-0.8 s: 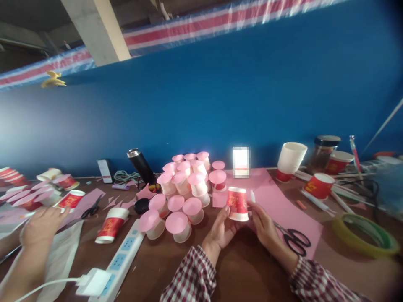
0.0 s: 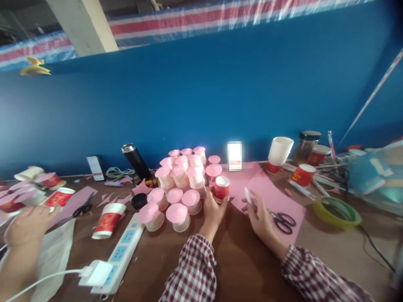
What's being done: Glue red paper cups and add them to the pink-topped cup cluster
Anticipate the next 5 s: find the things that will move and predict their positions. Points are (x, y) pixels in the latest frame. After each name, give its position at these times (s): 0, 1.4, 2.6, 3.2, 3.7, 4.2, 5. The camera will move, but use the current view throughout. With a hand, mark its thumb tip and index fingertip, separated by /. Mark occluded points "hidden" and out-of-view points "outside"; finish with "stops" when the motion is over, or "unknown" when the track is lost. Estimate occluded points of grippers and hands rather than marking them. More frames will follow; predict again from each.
white glue pen: (247, 195) (250, 193) (271, 197) (275, 177) (289, 185) stops
left hand: (226, 196)/(215, 186) (220, 189)/(219, 184) (224, 196)/(208, 185) (229, 201)/(227, 192) (231, 203)/(230, 195) (231, 203)/(230, 195) (236, 207)/(238, 205)
right hand: (248, 203)/(251, 192) (248, 203)/(246, 197) (262, 203)/(258, 200) (276, 183)/(275, 179) (280, 179)/(278, 176) unknown

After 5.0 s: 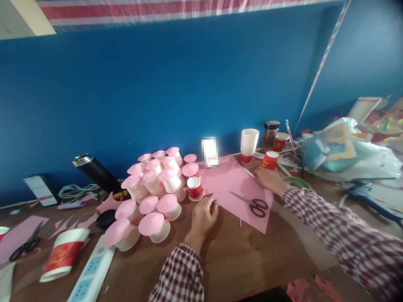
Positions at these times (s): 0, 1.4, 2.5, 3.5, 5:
black-handled scissors: (253, 205) (253, 202) (267, 194) stops
pink paper sheet: (241, 196) (248, 196) (241, 235) (236, 244) (238, 249)
left hand: (214, 203)/(216, 200) (243, 226)/(239, 209) (217, 250)/(214, 235) (216, 261)/(221, 238) (213, 235)/(216, 225)
right hand: (255, 175)/(256, 177) (246, 207)/(238, 199) (250, 216)/(239, 205) (263, 185)/(259, 185) (271, 199)/(266, 196)

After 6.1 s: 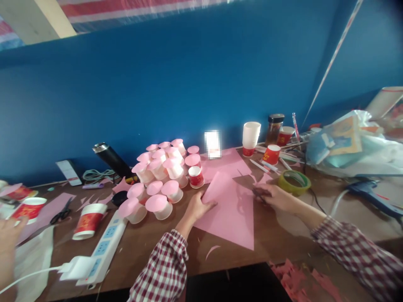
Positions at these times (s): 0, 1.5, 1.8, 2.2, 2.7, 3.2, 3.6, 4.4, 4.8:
black-handled scissors: (258, 192) (249, 198) (249, 198) (246, 198) (245, 197) (243, 193) (245, 195) (256, 181) (255, 180)
pink paper sheet: (228, 210) (229, 236) (226, 234) (226, 234) (228, 235) (229, 235) (227, 235) (228, 236) (226, 231)
left hand: (217, 203)/(210, 191) (213, 201)/(213, 198) (211, 199)/(211, 198) (211, 200)/(211, 197) (212, 199)/(212, 199) (212, 200)/(212, 199) (213, 200)/(212, 199) (218, 215)/(216, 204) (222, 224)/(220, 206)
right hand: (258, 198)/(250, 189) (246, 200)/(242, 197) (246, 200)/(243, 199) (243, 201)/(239, 199) (241, 199)/(240, 200) (240, 199)/(242, 202) (241, 196)/(243, 198) (260, 183)/(263, 183) (259, 184)/(262, 182)

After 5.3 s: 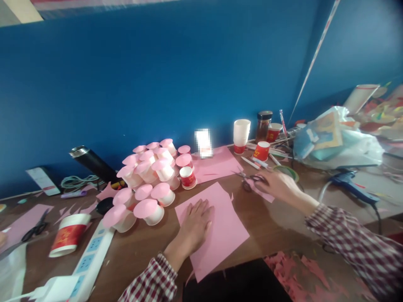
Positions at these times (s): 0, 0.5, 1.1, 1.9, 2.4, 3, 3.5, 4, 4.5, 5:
pink paper sheet: (214, 228) (219, 226) (219, 231) (221, 220) stops
yellowish tape roll: (285, 175) (280, 176) (219, 197) (220, 197) (220, 197) (222, 197) (222, 196) (221, 197) (223, 192) (223, 191)
left hand: (208, 221)/(213, 207) (221, 227)/(221, 207) (221, 230)/(217, 212) (210, 224)/(208, 215) (217, 234)/(213, 218) (217, 236)/(213, 218) (217, 236)/(214, 219) (216, 235)/(214, 218) (217, 229)/(215, 213) (221, 210)/(222, 203)
right hand: (257, 180)/(258, 178) (278, 180)/(267, 170) (225, 204)/(215, 202) (241, 201)/(234, 199) (240, 218)/(236, 212) (229, 206)/(226, 207) (229, 204)/(226, 205) (229, 204)/(226, 205) (230, 201)/(228, 202) (229, 199)/(226, 200)

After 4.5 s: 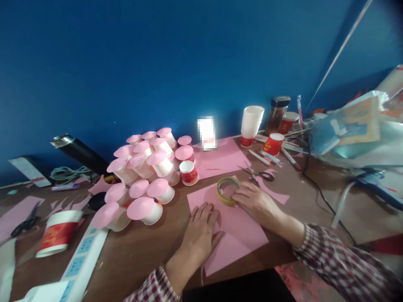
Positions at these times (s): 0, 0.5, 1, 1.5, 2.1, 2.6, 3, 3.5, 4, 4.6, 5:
left hand: (221, 231)/(218, 213) (226, 213)/(228, 204) (231, 210)/(232, 200) (226, 209)/(231, 200) stops
right hand: (236, 202)/(234, 203) (236, 200)/(232, 200) (254, 169)/(249, 164) (236, 157)/(237, 155) (243, 150)/(239, 151) (242, 152)/(238, 152) (240, 160)/(243, 152) (239, 160)/(240, 152) (237, 162)/(239, 158) (235, 163)/(244, 166) (237, 162)/(246, 165)

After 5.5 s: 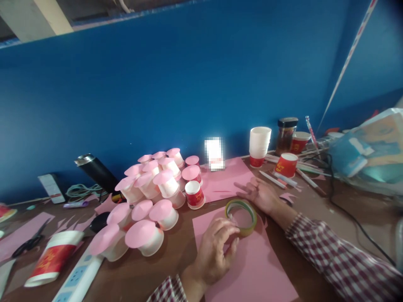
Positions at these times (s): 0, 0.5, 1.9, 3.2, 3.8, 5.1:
right hand: (249, 181)/(258, 187) (248, 184)/(257, 187) (249, 183)/(258, 186) (235, 197)/(233, 196) (233, 200)/(231, 199) (232, 200)/(230, 200)

